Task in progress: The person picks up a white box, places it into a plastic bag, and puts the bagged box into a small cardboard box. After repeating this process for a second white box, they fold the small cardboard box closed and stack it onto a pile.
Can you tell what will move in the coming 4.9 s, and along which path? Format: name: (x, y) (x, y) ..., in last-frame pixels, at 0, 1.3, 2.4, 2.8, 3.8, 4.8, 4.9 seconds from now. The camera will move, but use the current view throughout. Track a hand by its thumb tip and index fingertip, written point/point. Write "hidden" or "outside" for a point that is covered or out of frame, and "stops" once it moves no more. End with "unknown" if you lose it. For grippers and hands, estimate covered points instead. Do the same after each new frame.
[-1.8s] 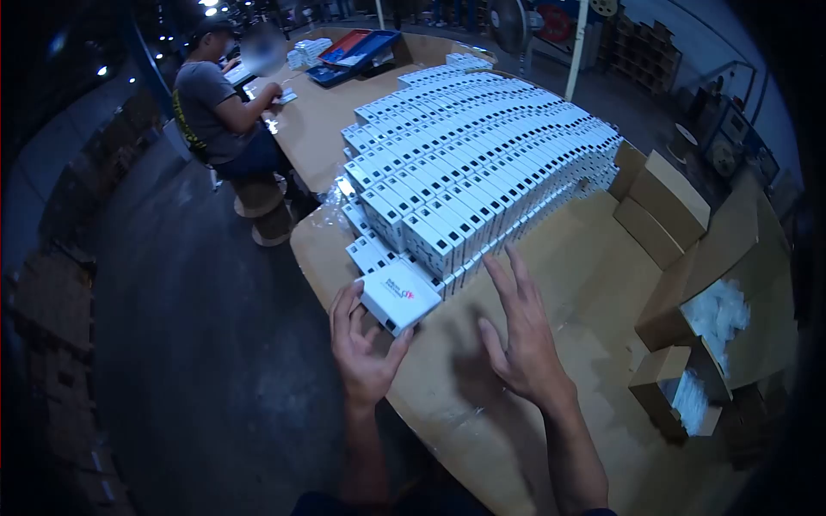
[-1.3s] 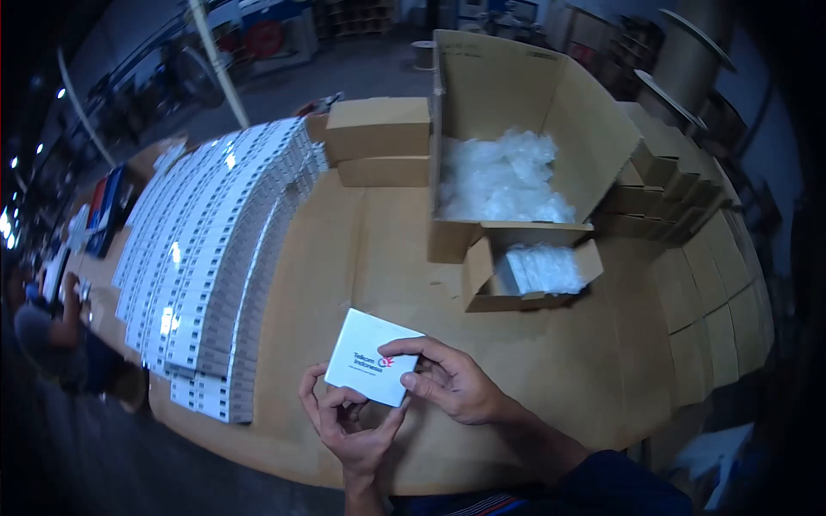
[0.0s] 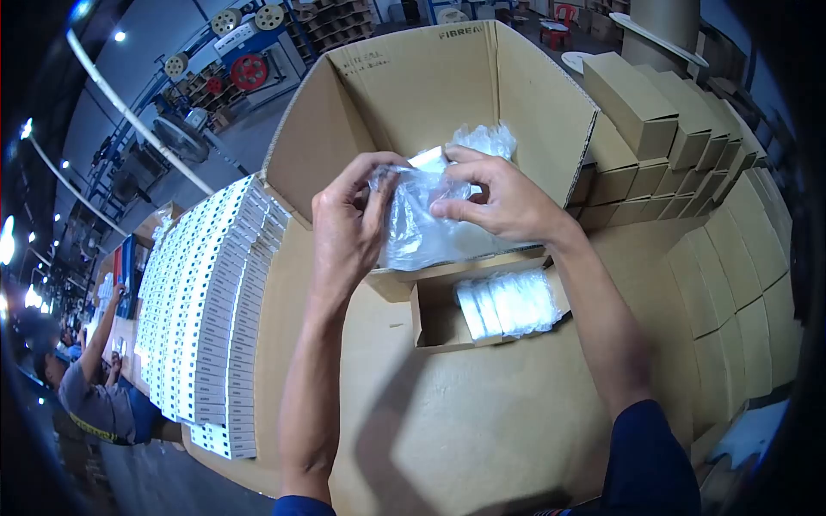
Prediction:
white box with logo: (436, 174) (450, 463) (467, 458) (465, 461) (467, 463) (393, 483) (401, 463)
clear plastic bag: (423, 222) (415, 490) (419, 476) (428, 483) (405, 472) (419, 472) (416, 480)
left hand: (396, 173)/(399, 169) (379, 480)/(384, 470) (428, 485)/(403, 475) (411, 462)/(411, 461) (428, 490)/(404, 460) (425, 487)/(402, 458) (418, 490)/(400, 463)
right hand: (431, 215)/(429, 192) (439, 494)/(453, 482) (453, 480)/(458, 478) (453, 487)/(459, 476) (464, 487)/(459, 481) (408, 481)/(415, 460) (401, 473)/(407, 453)

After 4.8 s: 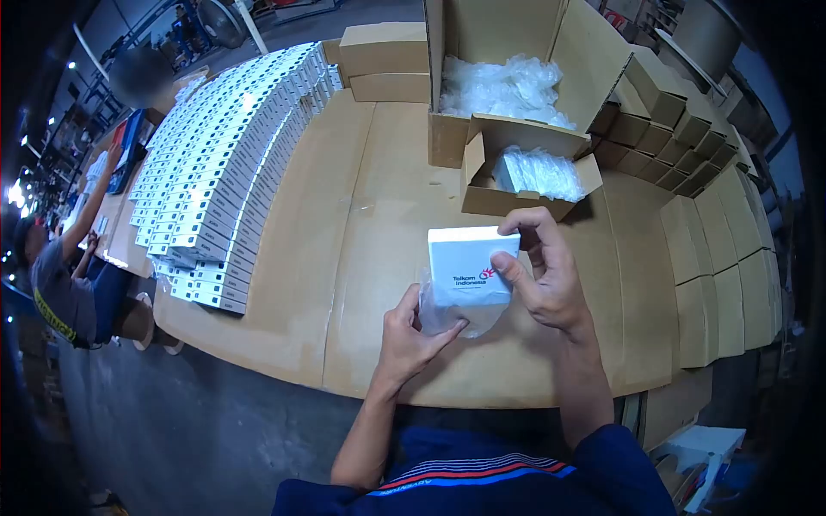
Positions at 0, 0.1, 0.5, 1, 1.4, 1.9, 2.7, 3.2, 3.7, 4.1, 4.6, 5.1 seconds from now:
white box with logo: (471, 267) (464, 266) (436, 270) (452, 284) (449, 283) (456, 293) (491, 312) (494, 276) (520, 154) (507, 163) stops
clear plastic bag: (458, 307) (460, 308) (442, 302) (452, 292) (446, 279) (456, 288) (488, 312) (490, 277) (519, 150) (505, 161) stops
left hand: (463, 326)/(442, 289) (463, 320)/(445, 289) (411, 291)/(423, 278) (408, 286)/(416, 260) (407, 280)/(412, 254) (425, 279)/(442, 281) (482, 322)/(479, 281) (480, 285)/(474, 254) (475, 225)/(473, 176) (473, 227)/(469, 176) (463, 247)/(454, 190) (215, 288)/(190, 263)
right hand: (491, 259)/(502, 233) (480, 256)/(491, 230) (482, 270)/(479, 248) (494, 274)/(487, 266) (472, 283)/(468, 257) (490, 279)/(484, 271) (503, 324)/(501, 298) (519, 291)/(517, 273) (522, 171)/(532, 165) (507, 174)/(516, 174) (507, 185)/(515, 179) (275, 259)/(243, 233)

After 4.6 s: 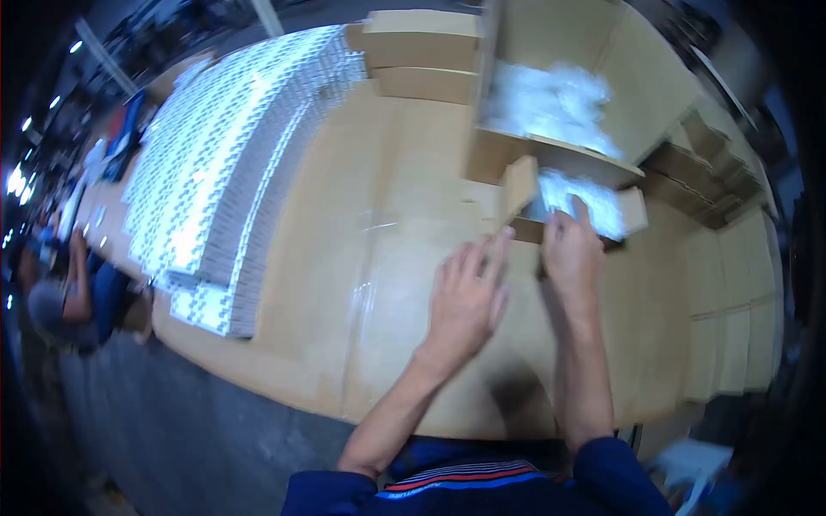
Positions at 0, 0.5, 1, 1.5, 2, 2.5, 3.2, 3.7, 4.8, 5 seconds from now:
white box with logo: hidden (172, 291) (175, 283) (198, 314) (495, 254) (636, 84) (593, 78) (626, 65) (582, 330) (588, 328)
clear plastic bag: hidden hidden hidden hidden hidden hidden (559, 88) (581, 74) (534, 345) (534, 348)
left hand: (504, 290)/(504, 230) (222, 329)/(192, 303) (201, 300)/(181, 272) (211, 343)/(200, 329) (469, 316)/(473, 296) (508, 115)/(512, 119) (559, 62)/(547, 55) (560, 28)/(551, 43) (524, 364)/(521, 356) (515, 382)/(504, 374)
right hand: (553, 219)/(560, 211) (293, 300)/(253, 271) (232, 267)/(200, 251) (241, 289)/(201, 249) (494, 278)/(475, 259) (623, 115)/(615, 100) (578, 88)/(576, 88) (620, 74)/(616, 80) (552, 361)/(553, 341) (549, 358)/(565, 342)

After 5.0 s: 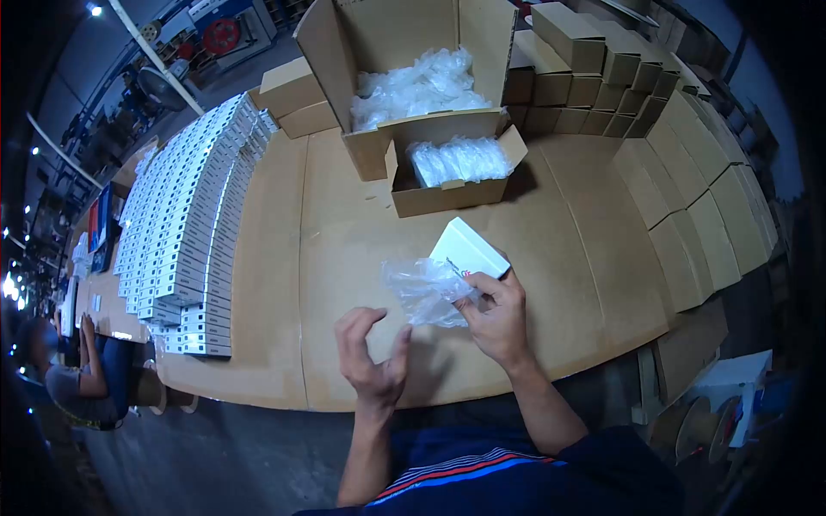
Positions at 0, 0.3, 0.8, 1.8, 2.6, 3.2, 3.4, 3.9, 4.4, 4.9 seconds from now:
white box with logo: (467, 257) (462, 274) (482, 282) (510, 259) (457, 288) (420, 299) (417, 292) (422, 306) (430, 307) (429, 300)
clear plastic bag: (427, 292) (441, 315) (449, 319) (435, 309) (445, 323) (428, 327) (424, 318) (422, 299) stops
left hand: (401, 320)/(383, 312) (428, 297)/(422, 290) (440, 299)/(437, 271) (447, 326)/(429, 304) (451, 335)/(428, 298) (390, 308)/(406, 299) (388, 305)/(405, 293) (384, 305)/(384, 273) (389, 299)/(390, 272) (396, 291)/(411, 291)
right hand: (447, 297)/(458, 279) (448, 310)/(454, 297) (477, 308)/(480, 307) (518, 275)/(518, 253) (462, 282)/(475, 264) (453, 283)/(454, 261) (446, 295)/(450, 287) (450, 299)/(451, 291) (460, 284)/(466, 277) (456, 300)/(459, 281)

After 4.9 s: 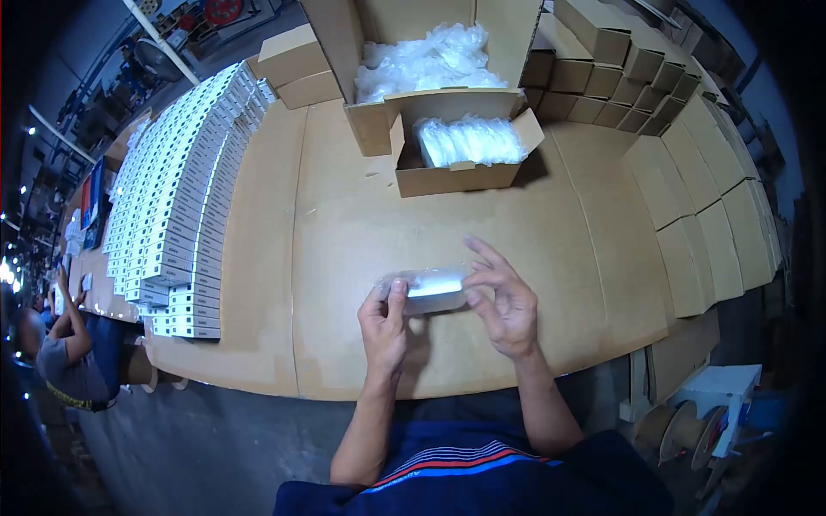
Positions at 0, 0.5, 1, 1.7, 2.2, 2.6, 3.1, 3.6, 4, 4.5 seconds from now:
white box with logo: (432, 292) (435, 295) (442, 268) (420, 133) (413, 148) stops
clear plastic bag: (429, 289) (431, 293) (438, 272) (417, 130) (412, 146) stops
white box with logo: hidden hidden hidden hidden hidden hidden (144, 288) (157, 292) (189, 272) (445, 74)
left hand: (397, 279)/(413, 279) (400, 278)/(388, 251) (422, 275)/(421, 244) (405, 198)/(392, 155) (406, 207)/(390, 163) (353, 268)/(332, 226) (166, 300)/(143, 282) (163, 301)/(154, 284) (216, 306)/(205, 295) (377, 90)/(371, 66)
right hand: (462, 294)/(467, 274) (452, 301)/(448, 277) (471, 280)/(467, 262) (427, 154)/(428, 140) (422, 162)/(428, 160) (409, 197)/(417, 150) (190, 271)/(157, 257) (181, 271)/(152, 260) (220, 288)/(204, 255) (459, 93)/(439, 89)

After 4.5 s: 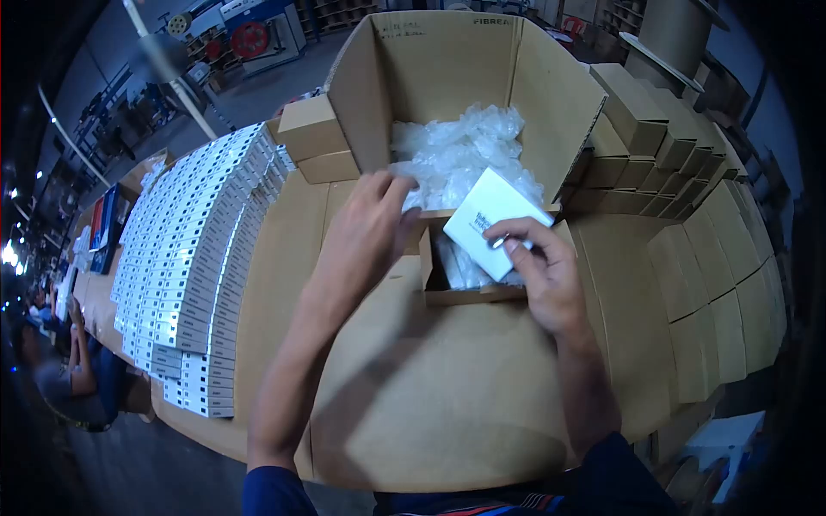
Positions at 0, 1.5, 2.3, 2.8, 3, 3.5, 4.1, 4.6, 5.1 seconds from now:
white box with logo: (497, 224) (523, 131) (427, 417) (432, 425) (423, 428) (400, 391) (415, 410) (468, 400) (469, 382)
clear plastic bag: hidden (485, 177) (402, 452) (410, 459) (378, 451) (371, 422) (394, 426) (409, 422) (423, 422)
left hand: (415, 219)/(410, 189) (503, 183)/(482, 184) (347, 440)/(368, 441) (394, 468)/(383, 460) (363, 448)/(362, 444) (322, 407)/(356, 411) (386, 420)/(380, 416) (328, 429)/(292, 377) (435, 435)/(414, 408)
right hand: (508, 242)/(487, 236) (494, 153)/(508, 156) (426, 436)/(429, 437) (439, 425)/(430, 439) (420, 448)/(415, 429) (397, 416)/(400, 417) (400, 434)/(404, 426) (447, 432)/(457, 423) (488, 395)/(514, 344)

